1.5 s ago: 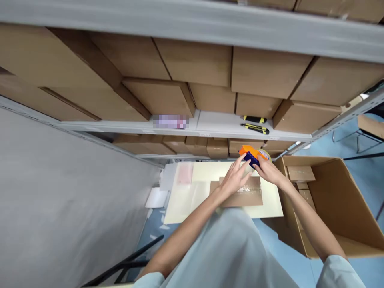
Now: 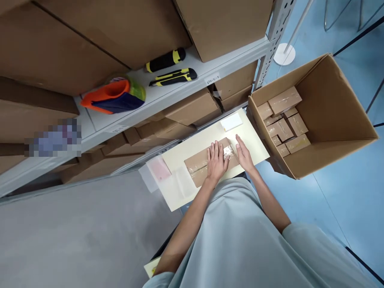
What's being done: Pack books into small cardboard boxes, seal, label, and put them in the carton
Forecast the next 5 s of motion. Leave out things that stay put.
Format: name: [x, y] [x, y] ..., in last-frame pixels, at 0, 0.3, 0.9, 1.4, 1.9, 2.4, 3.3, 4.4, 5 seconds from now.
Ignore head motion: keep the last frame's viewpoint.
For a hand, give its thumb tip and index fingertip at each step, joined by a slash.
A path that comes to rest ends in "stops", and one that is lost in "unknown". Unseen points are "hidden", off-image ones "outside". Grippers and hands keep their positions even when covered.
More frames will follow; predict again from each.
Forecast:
small cardboard box: [211, 162] [209, 162] [213, 160] [216, 158] [216, 160] [185, 150] [204, 161] [199, 151] [205, 159]
left hand: [228, 156]/[222, 143] [227, 157]/[222, 143] [225, 157]/[218, 143] [199, 167]/[193, 167] [194, 172]/[193, 169] [168, 191]/[160, 178] [165, 170]/[173, 166] [158, 184]/[161, 179] [164, 188]/[163, 183]
right hand: [236, 144]/[233, 134] [222, 145]/[222, 132] [232, 136]/[231, 130] [218, 157]/[232, 140] [219, 159]/[224, 149] [202, 172]/[208, 157] [211, 149]/[216, 144] [216, 156]/[223, 147] [229, 155]/[233, 152]

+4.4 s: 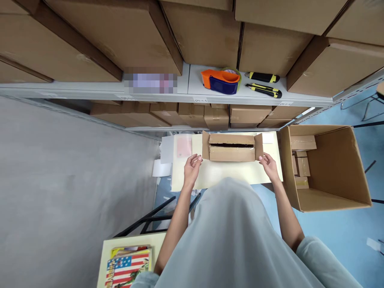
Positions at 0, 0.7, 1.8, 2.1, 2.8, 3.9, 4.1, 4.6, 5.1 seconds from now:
small cardboard box: [232, 148] [231, 158] [231, 160] [231, 159] [227, 156] stops
small pink book: [184, 146] [184, 146] [184, 146] [184, 146] [185, 145] [193, 150] [220, 152] [238, 149] [248, 148]
translucent white wrapping sheet: [198, 167] [198, 167] [198, 167] [198, 167] [198, 167] [189, 151] [201, 154] [236, 159] [245, 153]
left hand: [200, 157]/[198, 155] [197, 164]/[194, 160] [208, 181]/[211, 178] unknown
right hand: [259, 157]/[260, 153] [265, 162]/[264, 161] [252, 140]/[252, 145] [253, 137]/[254, 138] [174, 152]/[178, 149] [180, 155]/[184, 151] [214, 158]/[215, 154] [242, 162]/[239, 160] [254, 163]/[249, 154]

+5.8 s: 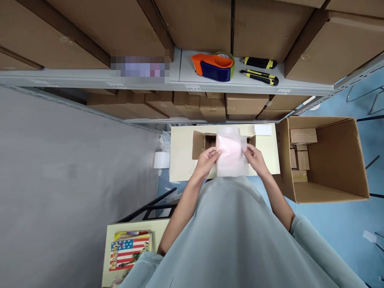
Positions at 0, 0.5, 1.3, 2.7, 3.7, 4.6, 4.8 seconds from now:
small cardboard box: [215, 144] [215, 144] [215, 144] [225, 148] [224, 152] [227, 151] [227, 151]
small pink book: [229, 151] [227, 153] [227, 163] [222, 144] [218, 151] [226, 151] [226, 151]
translucent white wrapping sheet: [232, 153] [226, 154] [227, 162] [221, 143] [218, 151] [226, 151] [226, 151]
left hand: [224, 151]/[222, 152] [222, 153]/[222, 151] [218, 143]/[214, 141] [217, 164]/[223, 163] [214, 169]/[220, 168] [208, 170]/[203, 154] [213, 170]/[213, 157]
right hand: [244, 147]/[241, 148] [232, 151]/[238, 147] [235, 157]/[236, 151] [239, 149]/[229, 145] [226, 151]/[218, 146] [244, 138]/[239, 128] [244, 139]/[241, 128]

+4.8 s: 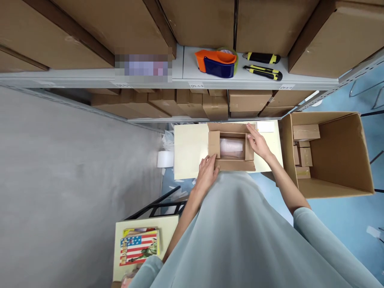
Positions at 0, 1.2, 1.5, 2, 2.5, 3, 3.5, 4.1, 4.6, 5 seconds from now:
orange and blue tape dispenser: [217, 63] [217, 63] [217, 63] [217, 63] [217, 63] [217, 63] [211, 62] [224, 99] [229, 137] [224, 150]
left hand: [218, 167]/[217, 154] [214, 146]/[213, 137] [211, 143]/[211, 144] [213, 143]/[209, 141] [209, 144]/[205, 142] [203, 114]/[203, 106] [207, 74]/[211, 65] [221, 116]/[219, 112] [221, 146]/[220, 143] [210, 146]/[214, 141]
right hand: [248, 136]/[244, 125] [246, 146]/[244, 140] [249, 144]/[249, 142] [247, 144]/[249, 143] unknown

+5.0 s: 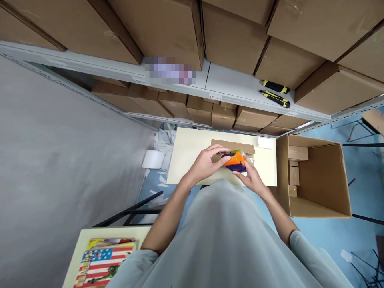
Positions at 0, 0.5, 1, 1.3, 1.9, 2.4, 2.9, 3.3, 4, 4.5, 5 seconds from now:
orange and blue tape dispenser: [236, 161] [234, 162] [229, 164] [230, 171] [232, 153] [230, 152] [229, 153] [230, 154] [230, 154] [250, 154] [273, 158]
left hand: [230, 156]/[231, 152] [224, 157]/[227, 155] [217, 156]/[219, 157] [215, 161]/[215, 163] [204, 149]/[204, 151] [205, 150]/[204, 151] [204, 152]/[205, 151] [211, 151]/[210, 151] [225, 166]/[216, 147] [225, 163]/[216, 146] [228, 166]/[214, 147]
right hand: [232, 172]/[234, 165] [232, 174]/[235, 168] [229, 176]/[234, 173] [230, 181]/[233, 178] [232, 161]/[239, 160] [229, 159]/[237, 158] [228, 160]/[236, 158] [228, 161]/[237, 158] [227, 162]/[235, 161] [247, 161]/[252, 160] [277, 164]/[276, 163]

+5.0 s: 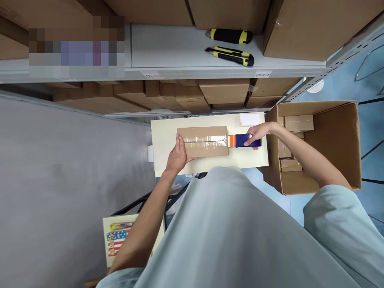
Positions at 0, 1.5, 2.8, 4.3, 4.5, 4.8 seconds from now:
orange and blue tape dispenser: [245, 141] [248, 144] [214, 121] [161, 46] stops
small cardboard box: [203, 142] [204, 143] [182, 155] [203, 144] stops
left hand: [200, 156]/[182, 136] [202, 157]/[184, 136] [207, 159]/[206, 134] [183, 147]/[175, 139] [188, 142]/[182, 136] [194, 141]/[187, 137]
right hand: [245, 149]/[250, 146] [244, 154]/[252, 152] [215, 133]/[218, 127] [226, 133]/[234, 121] [226, 134]/[234, 123] [223, 131]/[232, 124]

